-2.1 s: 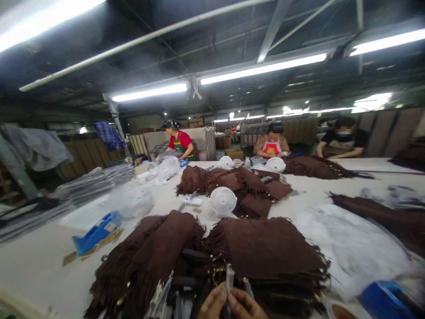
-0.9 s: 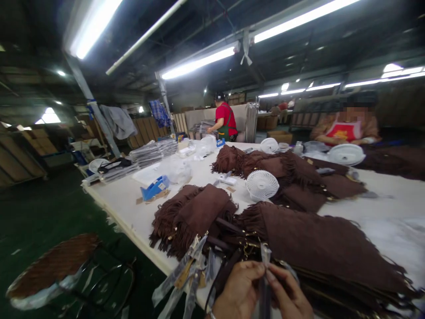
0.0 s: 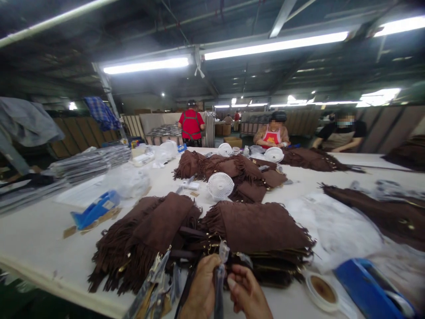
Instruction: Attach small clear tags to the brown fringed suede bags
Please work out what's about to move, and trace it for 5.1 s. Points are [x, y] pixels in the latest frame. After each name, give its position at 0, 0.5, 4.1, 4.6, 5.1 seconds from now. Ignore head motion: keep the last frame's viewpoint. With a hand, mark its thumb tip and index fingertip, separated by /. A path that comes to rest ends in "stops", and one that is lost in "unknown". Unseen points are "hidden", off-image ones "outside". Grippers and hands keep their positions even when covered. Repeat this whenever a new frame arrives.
small clear plastic tag: hidden hidden outside [275, 306] [277, 299]
left hand: [221, 259]/[222, 261] [223, 261]/[227, 262] outside/[294, 305] [273, 307]/[277, 310] outside/[268, 318]
right hand: [233, 278]/[234, 272] [273, 252]/[269, 251] outside [285, 295]/[286, 304] [272, 298]/[274, 310]

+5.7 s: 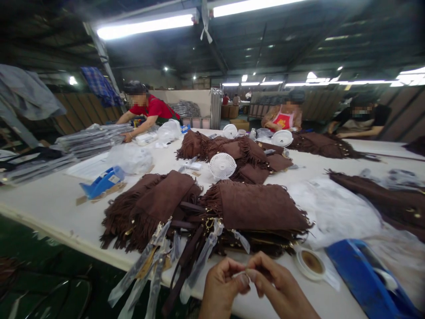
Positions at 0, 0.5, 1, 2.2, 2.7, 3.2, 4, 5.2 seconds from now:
brown fringed suede bag: [256, 206] [256, 206] [257, 204] [252, 204] [246, 201] stops
small clear plastic tag: [242, 275] [232, 248] [225, 228] [219, 224] [217, 224] [217, 224] [211, 212] [216, 217]

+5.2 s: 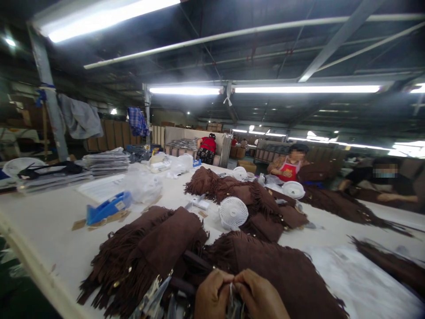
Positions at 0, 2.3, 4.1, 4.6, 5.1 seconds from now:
brown fringed suede bag: [274, 273] [277, 267] hidden hidden outside
right hand: [240, 283]/[237, 293] [239, 250]/[237, 253] unknown

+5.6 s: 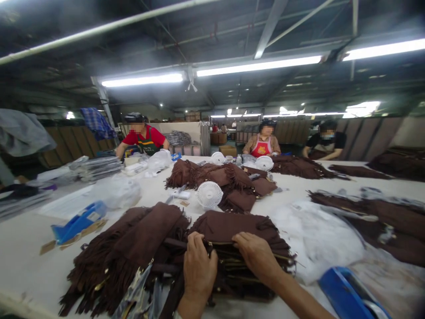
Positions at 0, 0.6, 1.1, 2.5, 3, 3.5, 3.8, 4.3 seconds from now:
brown fringed suede bag: [236, 229] [246, 238] [240, 239] stops
right hand: [239, 245]/[235, 245] [239, 260]/[233, 253] [253, 264]/[240, 255] outside outside outside outside outside

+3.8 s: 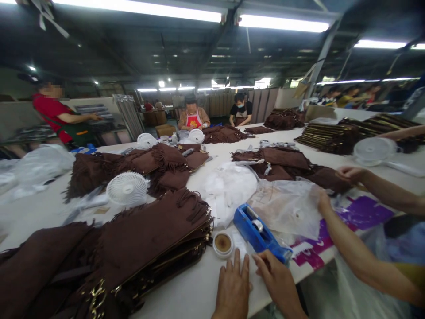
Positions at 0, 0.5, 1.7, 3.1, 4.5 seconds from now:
brown fringed suede bag: [151, 230] [151, 230] [151, 230] [136, 240] [145, 233]
small clear plastic tag: [253, 260] [251, 278] outside outside outside
left hand: [249, 283]/[247, 256] [229, 276]/[234, 260] outside outside outside
right hand: [256, 257]/[256, 263] [258, 273]/[259, 287] outside outside [103, 303]/[112, 302]

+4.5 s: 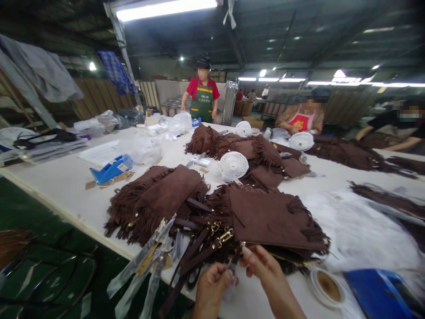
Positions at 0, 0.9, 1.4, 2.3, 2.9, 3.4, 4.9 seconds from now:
small clear plastic tag: [231, 279] [239, 259] [240, 254] [243, 258] stops
left hand: [232, 270]/[231, 276] [238, 255]/[239, 256] [240, 253]/[239, 246] [245, 248]/[245, 254] [240, 249]/[240, 253] [239, 252]/[239, 255] [240, 251]/[240, 251]
right hand: [245, 250]/[240, 251] [249, 255]/[243, 252] [247, 254]/[241, 251] [251, 256]/[247, 254] [249, 262]/[245, 260] stops

